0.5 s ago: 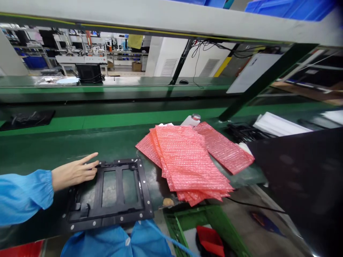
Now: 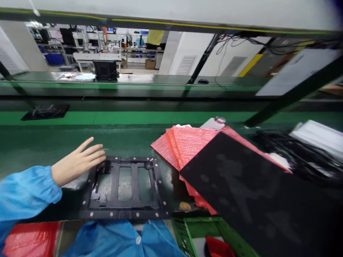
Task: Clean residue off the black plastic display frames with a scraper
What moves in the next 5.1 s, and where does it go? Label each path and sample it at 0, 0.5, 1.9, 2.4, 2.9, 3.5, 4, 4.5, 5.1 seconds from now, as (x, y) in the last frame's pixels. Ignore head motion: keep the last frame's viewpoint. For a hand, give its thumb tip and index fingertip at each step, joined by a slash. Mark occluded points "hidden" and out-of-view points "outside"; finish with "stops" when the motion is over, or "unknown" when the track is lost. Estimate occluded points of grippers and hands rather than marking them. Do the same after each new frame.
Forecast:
glossy black display panel: hidden (131, 188) (126, 184) (127, 186) (128, 187) (124, 185) (125, 186) (126, 186) (123, 187)
left hand: (93, 163)/(107, 161) (91, 187)/(97, 172) (94, 186)/(99, 170) (92, 181)/(99, 167) (96, 193)/(100, 170) (96, 197)/(101, 171) (103, 175)/(104, 157) (102, 176)/(103, 158) (90, 200)/(96, 174)

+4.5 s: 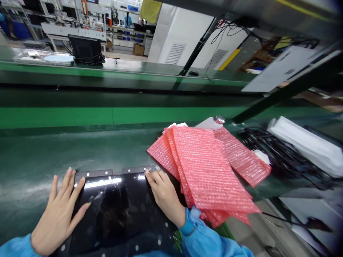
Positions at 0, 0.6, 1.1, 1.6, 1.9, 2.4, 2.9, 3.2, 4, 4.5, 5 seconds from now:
glossy black display panel: (119, 213) (115, 216) (115, 212) (115, 210) (115, 204) (119, 194) (118, 208) (119, 210) (116, 216) (116, 219) (114, 212)
left hand: (87, 201)/(86, 177) (70, 241)/(77, 202) (77, 235)/(78, 200) (87, 205)/(88, 181) (87, 203)/(85, 178) (89, 201)/(88, 177) (89, 203)/(86, 178) (86, 201)/(87, 180) (76, 210)/(81, 186) (71, 245)/(78, 202) (74, 239)/(75, 210)
right hand: (154, 182)/(142, 170) (162, 233)/(159, 189) (160, 230)/(161, 188) (157, 174)/(156, 166) (149, 176)/(150, 167) (149, 175)/(148, 165) (150, 164)/(151, 167) (147, 173)/(150, 167) (150, 182)/(149, 169) (163, 233)/(161, 201) (158, 216)/(158, 188)

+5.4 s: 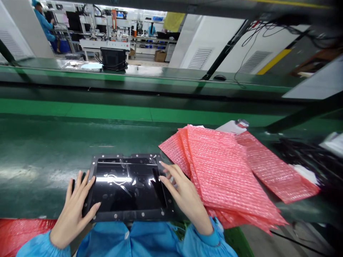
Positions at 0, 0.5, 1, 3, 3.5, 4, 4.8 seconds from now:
glossy black display panel: (129, 185) (127, 184) (128, 186) hidden (122, 106) stops
black slotted fixture with white dots: (130, 188) (130, 188) (130, 188) (156, 185) (178, 218) stops
stack of pink bubble wrap bags: (225, 175) (225, 175) (225, 175) (225, 175) (206, 164) (203, 169) (191, 170)
single pink bubble wrap bag: (274, 170) (274, 170) (274, 170) (274, 170) (274, 170) (274, 170) (304, 167)
right hand: (164, 176)/(161, 163) (139, 163)/(128, 157) (138, 153)/(129, 152) (184, 175)/(176, 168) (278, 167)/(259, 173) (264, 170)/(250, 154) (331, 182)/(320, 177)

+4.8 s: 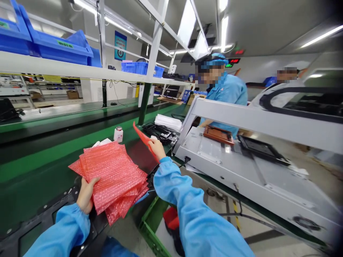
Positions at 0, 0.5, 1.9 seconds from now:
stack of pink bubble wrap bags: (111, 177) (111, 180) (117, 146)
single pink bubble wrap bag: (145, 140) (120, 182) hidden
left hand: (101, 175)/(93, 169) (95, 171)/(89, 167) (105, 149)/(81, 135)
right hand: (146, 142)/(145, 142) (118, 164)/(118, 162) (128, 145)/(129, 136)

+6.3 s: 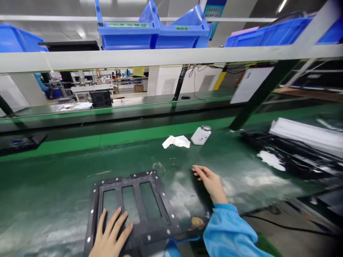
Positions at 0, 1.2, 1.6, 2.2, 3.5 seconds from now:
black slotted fixture with white dots: (130, 211) hidden (111, 196) hidden (41, 196)
right hand: (197, 167)/(195, 167) outside unknown

